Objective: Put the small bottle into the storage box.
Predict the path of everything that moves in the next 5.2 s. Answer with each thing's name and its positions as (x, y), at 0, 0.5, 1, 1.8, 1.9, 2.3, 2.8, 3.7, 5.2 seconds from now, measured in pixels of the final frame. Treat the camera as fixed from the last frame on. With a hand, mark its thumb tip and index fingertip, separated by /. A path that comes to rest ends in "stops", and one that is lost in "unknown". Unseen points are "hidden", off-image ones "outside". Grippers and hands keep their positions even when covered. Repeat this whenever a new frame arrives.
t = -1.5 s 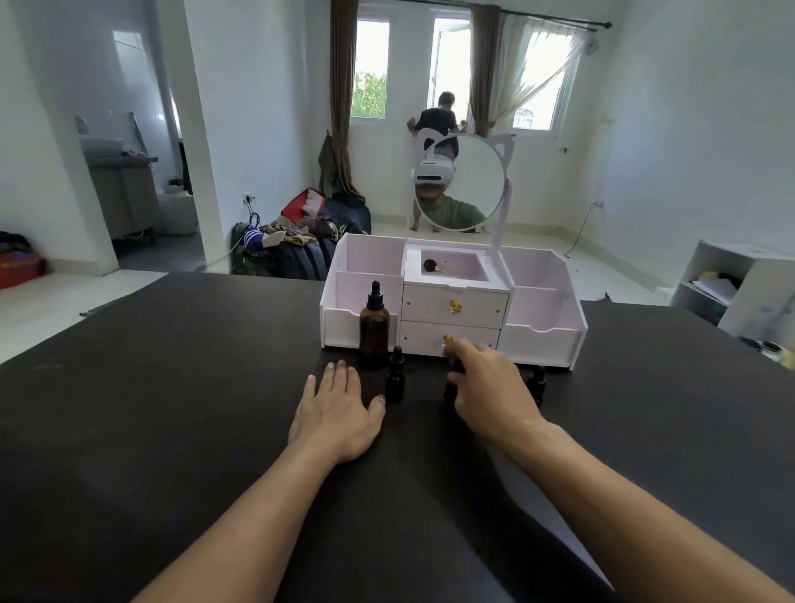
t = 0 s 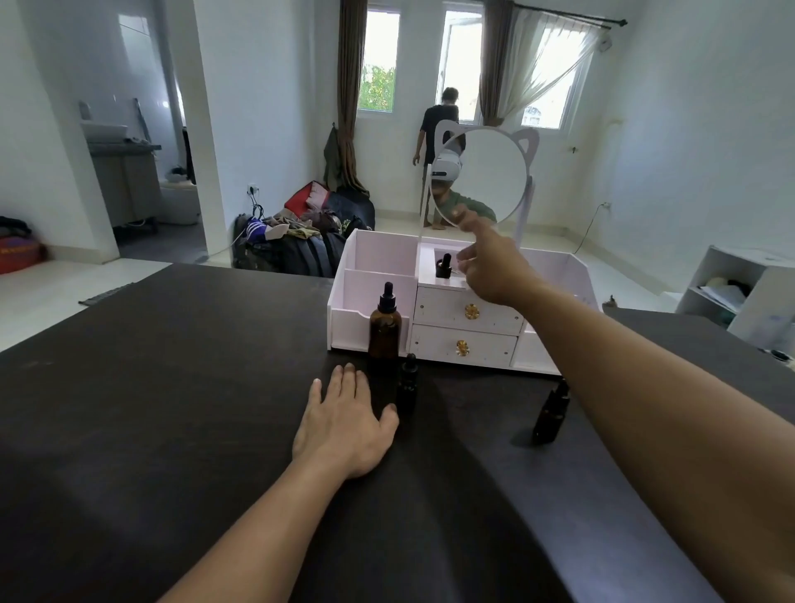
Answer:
small dark dropper bottle: (550, 415) (550, 415) (540, 372) (501, 273) stops
small dark dropper bottle: (407, 385) (407, 385) (407, 385) (407, 385) (407, 385) (407, 385) (407, 385) (408, 389) (471, 270)
right hand: (466, 265)/(459, 224) (520, 371)/(519, 349) (548, 361)/(536, 346) (511, 271)/(495, 267) (510, 273)/(493, 269) (507, 276)/(489, 269) (518, 282)/(495, 253) (410, 377)/(399, 359) (467, 273)/(469, 242)

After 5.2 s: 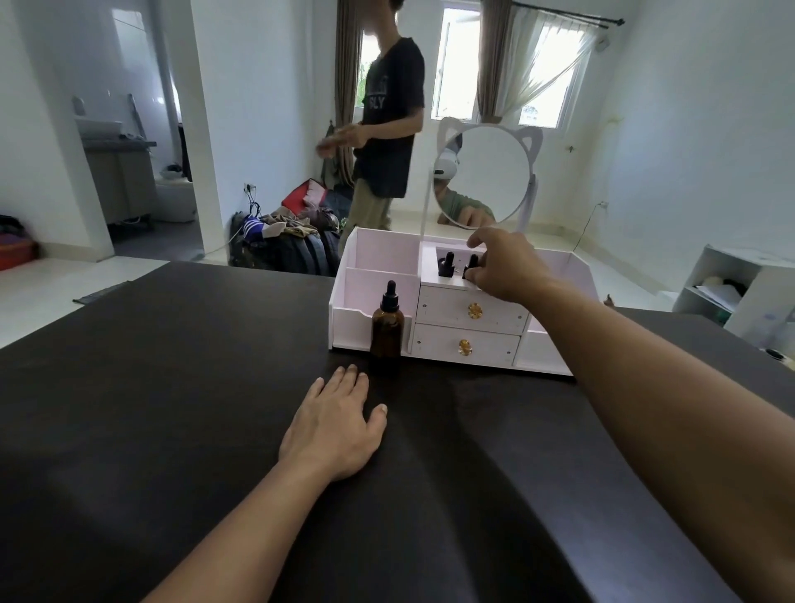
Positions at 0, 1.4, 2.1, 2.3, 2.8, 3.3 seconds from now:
left hand: (383, 396)/(366, 360) (381, 397)/(364, 361) (382, 401)/(360, 373) (390, 365)/(364, 342) (399, 353)/(376, 340) (414, 379)/(375, 343)
right hand: (469, 272)/(470, 240) (447, 418)/(452, 371) (452, 423)/(464, 383) stops

